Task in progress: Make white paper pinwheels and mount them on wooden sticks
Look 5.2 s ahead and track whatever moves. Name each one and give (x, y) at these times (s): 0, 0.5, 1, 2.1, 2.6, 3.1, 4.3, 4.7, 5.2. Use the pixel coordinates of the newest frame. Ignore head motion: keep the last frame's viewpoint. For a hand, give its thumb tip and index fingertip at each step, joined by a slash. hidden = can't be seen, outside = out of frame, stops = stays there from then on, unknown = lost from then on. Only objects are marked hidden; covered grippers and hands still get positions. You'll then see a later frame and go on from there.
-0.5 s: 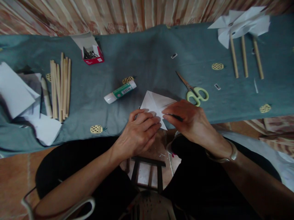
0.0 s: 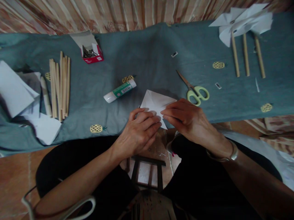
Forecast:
white paper pinwheel: (159, 110) (159, 111) (159, 110) (157, 109) (155, 105) (154, 109) stops
left hand: (156, 132)/(163, 126) (157, 132)/(163, 126) (157, 132)/(164, 126) (155, 127)/(158, 125) (137, 112)/(143, 113) (143, 121)/(151, 119) (147, 125)/(156, 122) (148, 125)/(157, 122) (150, 126)/(163, 117)
right hand: (165, 116)/(162, 120) (165, 117)/(162, 120) (166, 118)/(160, 120) (169, 102)/(163, 92) (171, 110)/(167, 107) (169, 120)/(164, 120) (161, 111)/(160, 112) stops

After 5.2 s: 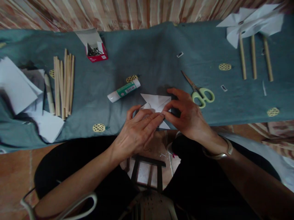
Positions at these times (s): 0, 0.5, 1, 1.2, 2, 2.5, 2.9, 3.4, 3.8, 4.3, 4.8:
white paper pinwheel: (157, 111) (157, 110) (157, 110) (157, 110) (157, 110) (157, 109) (157, 110) (159, 111) (160, 116) (160, 115) (163, 115)
left hand: (153, 127)/(167, 118) (158, 132)/(167, 122) (161, 135)/(167, 125) (159, 134)/(167, 124) (158, 128)/(165, 116) (158, 123)/(161, 113) (157, 117)/(162, 108) (163, 126)/(166, 114) (165, 135)/(168, 122) (165, 125)/(170, 126) (161, 126)/(164, 127)
right hand: (165, 111)/(164, 114) (166, 111)/(164, 114) (165, 111)/(165, 114) (165, 111)/(165, 113) (166, 111)/(163, 113) (172, 102)/(167, 98) (163, 99)/(162, 95) (170, 104)/(164, 98) (175, 112)/(168, 114) (177, 126)/(166, 111) (173, 132)/(166, 130)

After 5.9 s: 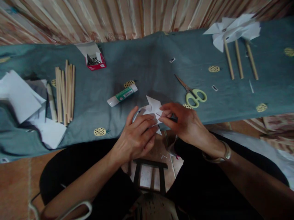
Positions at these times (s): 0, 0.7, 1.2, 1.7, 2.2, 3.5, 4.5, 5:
left hand: (154, 135)/(160, 130) (147, 127)/(156, 121) (151, 128)/(159, 123) (154, 127)/(162, 124) (156, 126)/(164, 121) (157, 126)/(162, 122) (136, 116)/(141, 113) (142, 136)/(147, 133)
right hand: (161, 118)/(159, 113) (161, 118)/(158, 113) (161, 116)/(158, 114) (161, 116)/(158, 113) (167, 112)/(166, 115) (170, 112)/(157, 108) (162, 118)/(151, 114) (161, 106)/(160, 93)

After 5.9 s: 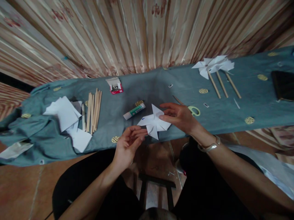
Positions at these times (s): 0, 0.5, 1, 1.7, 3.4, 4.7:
white paper pinwheel: (155, 122) (147, 111) (134, 110) (69, 104) (98, 96) (133, 98)
left hand: (145, 136)/(141, 130) (149, 117)/(149, 113) (135, 110)/(134, 109) (70, 103)/(73, 102) (99, 100)/(98, 100) (135, 100)/(133, 101)
right hand: (158, 117)/(158, 108) (153, 107)/(154, 98) (154, 99)/(154, 94) (117, 89)/(116, 92) (110, 89)/(112, 87) (164, 113)/(161, 114)

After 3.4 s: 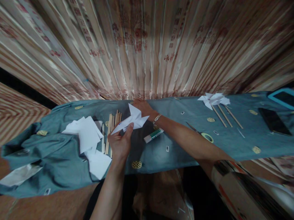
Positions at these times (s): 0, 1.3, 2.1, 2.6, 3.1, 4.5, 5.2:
white paper pinwheel: (133, 120) (162, 123) (167, 126) (174, 130) (176, 133) (176, 137) (179, 139)
left hand: (133, 124)/(132, 124) (164, 125)/(161, 126) (167, 128)/(166, 126) (175, 133)/(174, 130) (178, 137)/(176, 133) (180, 139)/(176, 136) (181, 141)/(177, 136)
right hand: (132, 112)/(133, 110) (184, 138)/(180, 138) (180, 143)/(178, 144) (186, 142)/(184, 143) (181, 140)/(180, 141) (180, 139)/(180, 140) (181, 142)/(179, 138)

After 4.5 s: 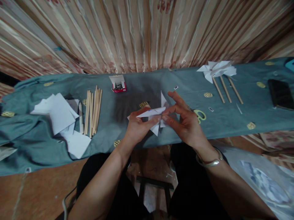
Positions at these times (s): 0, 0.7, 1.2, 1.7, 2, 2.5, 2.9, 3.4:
white paper pinwheel: (159, 114) (161, 117) (161, 117) (161, 118) (160, 118) (161, 117) (160, 119) (166, 115)
left hand: (162, 117)/(159, 114) (164, 118)/(161, 113) (163, 118)/(159, 113) (163, 118)/(158, 115) (162, 118)/(157, 114) (161, 120)/(158, 116) (161, 122)/(159, 120) (143, 123)/(142, 115)
right hand: (163, 117)/(163, 117) (162, 120)/(163, 116) (162, 119)/(161, 116) (161, 120)/(161, 116) (161, 119)/(160, 115) (160, 120)/(159, 117) (158, 121)/(159, 118) (164, 117)/(165, 112)

